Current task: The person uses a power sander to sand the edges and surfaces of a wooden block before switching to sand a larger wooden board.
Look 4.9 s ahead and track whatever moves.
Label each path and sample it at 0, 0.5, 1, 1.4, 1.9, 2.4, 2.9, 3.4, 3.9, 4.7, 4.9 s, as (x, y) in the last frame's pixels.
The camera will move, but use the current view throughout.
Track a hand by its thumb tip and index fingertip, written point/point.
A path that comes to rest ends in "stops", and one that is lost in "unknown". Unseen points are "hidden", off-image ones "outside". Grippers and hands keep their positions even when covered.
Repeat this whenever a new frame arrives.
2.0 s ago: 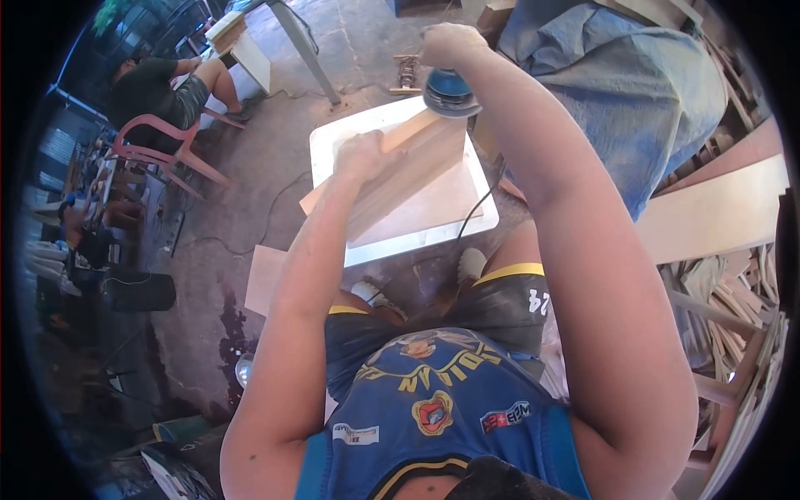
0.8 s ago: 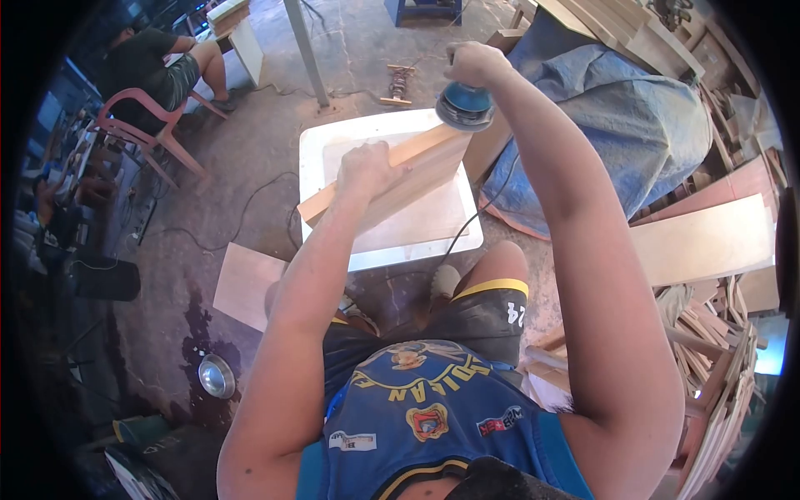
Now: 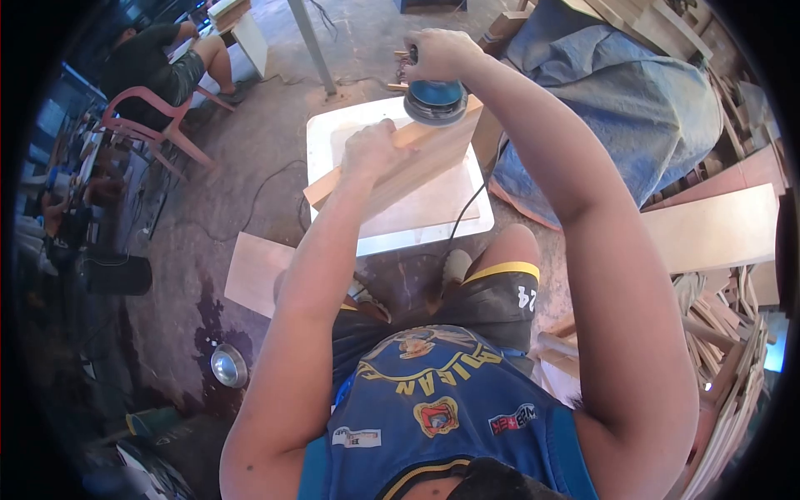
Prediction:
blue orbital power sander: (436, 96) (460, 81) (449, 88) (442, 87) (447, 83) (456, 90) (388, 129) (420, 89) (459, 77) (487, 71) (455, 90)
thick striped wooden board: (402, 165) (406, 165) (403, 162) (404, 162) (402, 161) (404, 163) (392, 182) stops
left hand: (416, 151)/(391, 135) (413, 152)/(388, 135) (413, 151)/(388, 135) (414, 151)/(390, 136) (414, 150)/(387, 135) (411, 153)/(387, 133) (414, 139)/(377, 112) (412, 127)/(387, 107) (460, 109)/(439, 90) (494, 85)/(472, 76) (480, 97)/(449, 65)
right hand: (414, 70)/(414, 49) (440, 53)/(442, 38) (429, 56)/(429, 44) (424, 56)/(423, 44) (428, 54)/(426, 42) (434, 57)/(432, 45) (362, 103)/(358, 89) (380, 96)/(373, 80) (425, 76)/(421, 64) (441, 58)/(442, 51) (452, 58)/(447, 51)

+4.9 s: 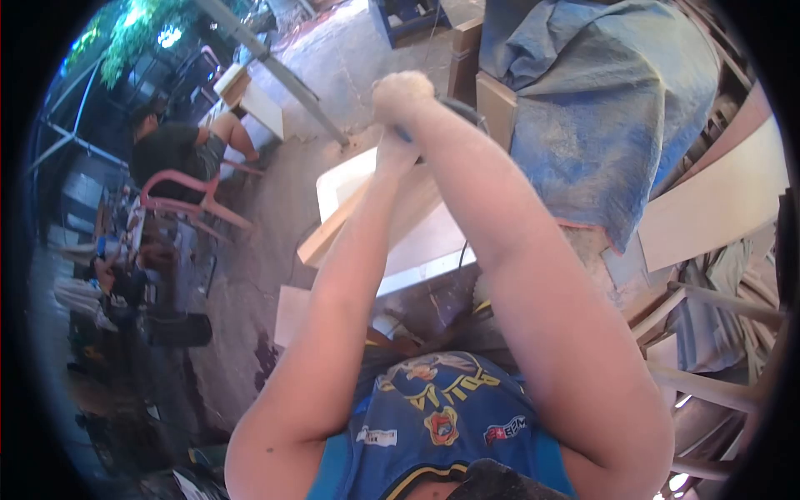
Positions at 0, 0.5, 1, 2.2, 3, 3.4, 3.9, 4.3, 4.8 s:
blue orbital power sander: (405, 131) (395, 147) (357, 181) (305, 240) (292, 250) (303, 241) (308, 238) (295, 251) (290, 253)
thick striped wooden board: (410, 206) (410, 206) (410, 206) (397, 213) (391, 221) (397, 214) (398, 216) (392, 221) (386, 230)
left hand: (431, 129)/(400, 106) (416, 152)/(378, 130) (375, 184)/(340, 165) (331, 260)/(309, 239) (330, 253)/(323, 240) (328, 250)/(312, 238) (329, 250)/(315, 242) (333, 250)/(323, 239) (333, 251)/(325, 238)
right hand: (385, 105)/(384, 97) (360, 128)/(362, 114) (318, 171)/(321, 152) (269, 227)/(269, 207) (258, 236)/(258, 220) (268, 229)/(266, 208) (274, 224)/(272, 204) (257, 236)/(258, 219) (257, 237)/(256, 224)

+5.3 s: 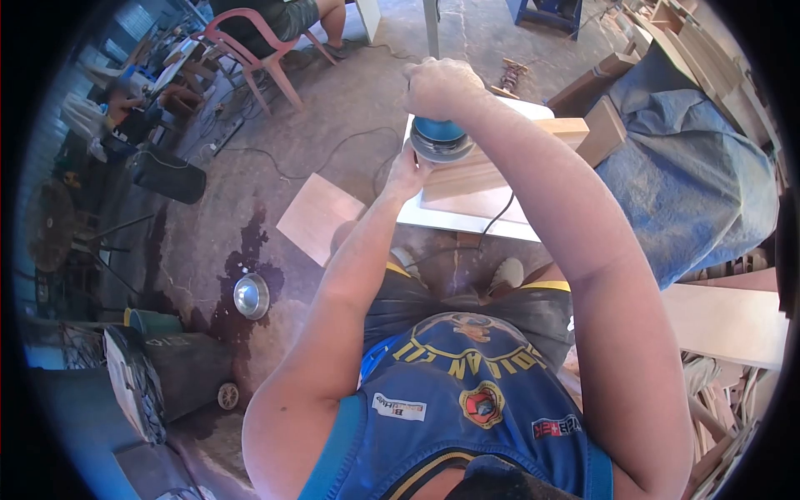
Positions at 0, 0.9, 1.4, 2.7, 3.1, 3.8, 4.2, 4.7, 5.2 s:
blue orbital power sander: (440, 132) (499, 126) (527, 121) (587, 121) (574, 120) (522, 122) (557, 116) (585, 118) (566, 123)
thick striped wooden board: (485, 166) (493, 167) (501, 165) (507, 158) (501, 157) (506, 163) (506, 163) (521, 155) (524, 163)
left hand: (433, 159)/(420, 143) (438, 160)/(423, 143) (460, 166)/(461, 128) (509, 124)/(497, 128) (509, 123)/(498, 127) (524, 140)/(509, 94) (523, 148)/(508, 92) (512, 151)/(504, 124) (520, 147)/(512, 113)
right hand: (415, 98)/(418, 81) (486, 87)/(485, 73) (518, 87)/(515, 71) (581, 85)/(584, 75) (563, 82)/(565, 71) (507, 86)/(508, 70) (548, 83)/(549, 67) (577, 85)/(580, 72) (553, 89)/(557, 76)

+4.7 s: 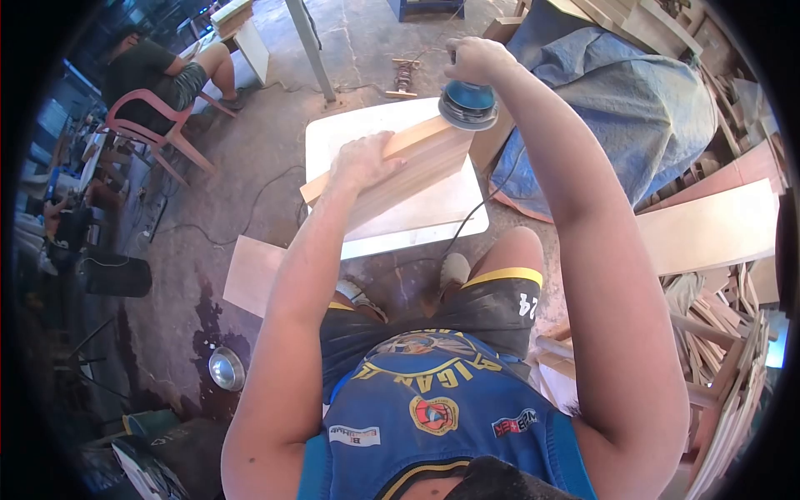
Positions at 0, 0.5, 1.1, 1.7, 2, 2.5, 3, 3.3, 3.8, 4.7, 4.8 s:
blue orbital power sander: (469, 100) (448, 113) (368, 152) (317, 178) (325, 171) (386, 139) (426, 119) (441, 111) (471, 101) (336, 160) (326, 169)
thick striped wooden board: (402, 167) (402, 178) (364, 212) (364, 212) (364, 212) (364, 212) (364, 212) (379, 186) (390, 174) (369, 194) (369, 194)
left hand: (401, 162)/(387, 136) (407, 156)/(390, 123) (386, 169)/(346, 131) (343, 183)/(296, 159) (351, 180)/(299, 151) (402, 150)/(363, 117) (433, 147)/(394, 105) (433, 153)/(398, 112) (421, 155)/(402, 134) (362, 162)/(313, 142) (349, 168)/(299, 147)
right hand: (450, 69)/(452, 54) (423, 84)/(425, 69) (331, 129)/(332, 109) (280, 159)/(277, 139) (288, 158)/(284, 138) (352, 118)/(348, 98) (396, 92)/(402, 74) (420, 81)/(426, 66) (460, 70)/(465, 60) (297, 145)/(298, 127) (287, 151)/(284, 135)

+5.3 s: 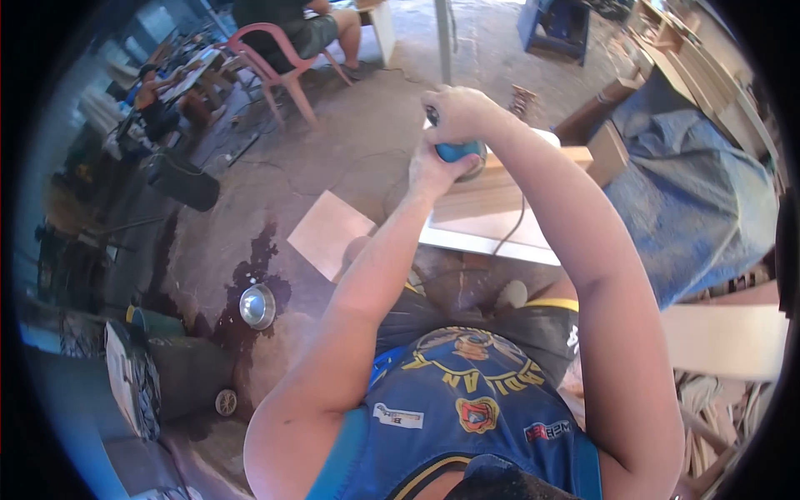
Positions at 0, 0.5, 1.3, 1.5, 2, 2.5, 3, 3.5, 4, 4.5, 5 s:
blue orbital power sander: (459, 151) (523, 151) (628, 148) (657, 140) (578, 177) (550, 176) (510, 166) (463, 161) (431, 157) (472, 158) (525, 167)
thick striped wooden board: (494, 187) (503, 191) (518, 178) (522, 175) (498, 208) (493, 210) (486, 202) (482, 208) (474, 194) (483, 201) (491, 208)
left hand: (477, 161)/(440, 133) (501, 179)/(471, 137) (476, 178)/(470, 156) (477, 180)/(478, 159) (456, 239)/(482, 221) (474, 246)/(476, 212) (478, 231)/(473, 201) stops
right hand: (437, 132)/(436, 112) (510, 127)/(508, 104) (632, 121)/(632, 104) (662, 114)/(667, 100) (578, 158)/(580, 145) (549, 161)/(550, 149) (504, 155)/(506, 145) (455, 148)/(455, 139) (420, 145)/(420, 134) (466, 144)/(465, 134) (523, 153)/(523, 140)

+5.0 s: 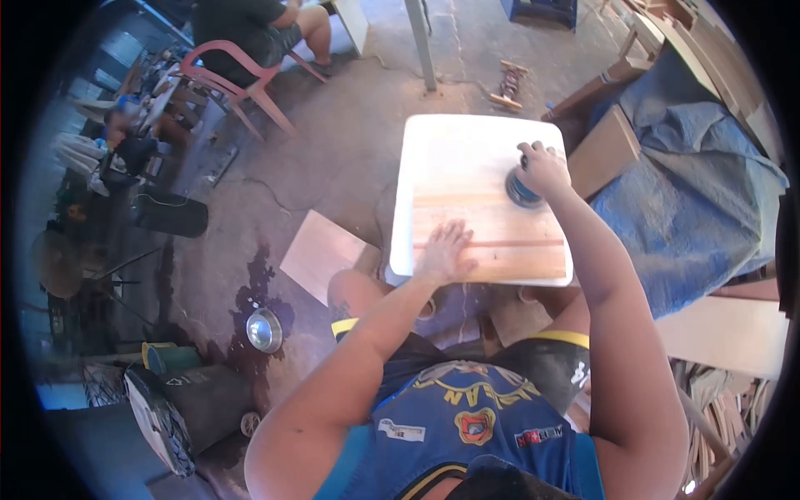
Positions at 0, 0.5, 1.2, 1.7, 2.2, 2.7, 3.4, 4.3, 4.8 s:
blue orbital power sander: (525, 184) (491, 191) (543, 215) (531, 189) (533, 183) (512, 188) (562, 181) (537, 196) (558, 186)
thick striped wooden board: (488, 235) (487, 234) (492, 234) (511, 203) (509, 203) (517, 199) (520, 185) (501, 228) (517, 205)
thin plywood sheet: (481, 172) (481, 172) (481, 172) (481, 172) (481, 172) (481, 172) (534, 109) (522, 151) (522, 151)
left hand: (474, 265)/(468, 231) (472, 288)/(478, 243) (455, 284)/(448, 232) (483, 259)/(474, 203) (466, 211)/(440, 198) (470, 173)/(439, 161) (523, 146)/(506, 122) (453, 233)/(433, 235) (458, 198)/(439, 195)
right hand: (522, 168)/(521, 150) (478, 175)/(482, 158) (540, 200)/(541, 176) (526, 172)/(531, 154) (532, 168)/(533, 148) (509, 174)/(509, 157) (562, 182)/(567, 160) (533, 179)/(538, 161) (555, 174)/(556, 153)

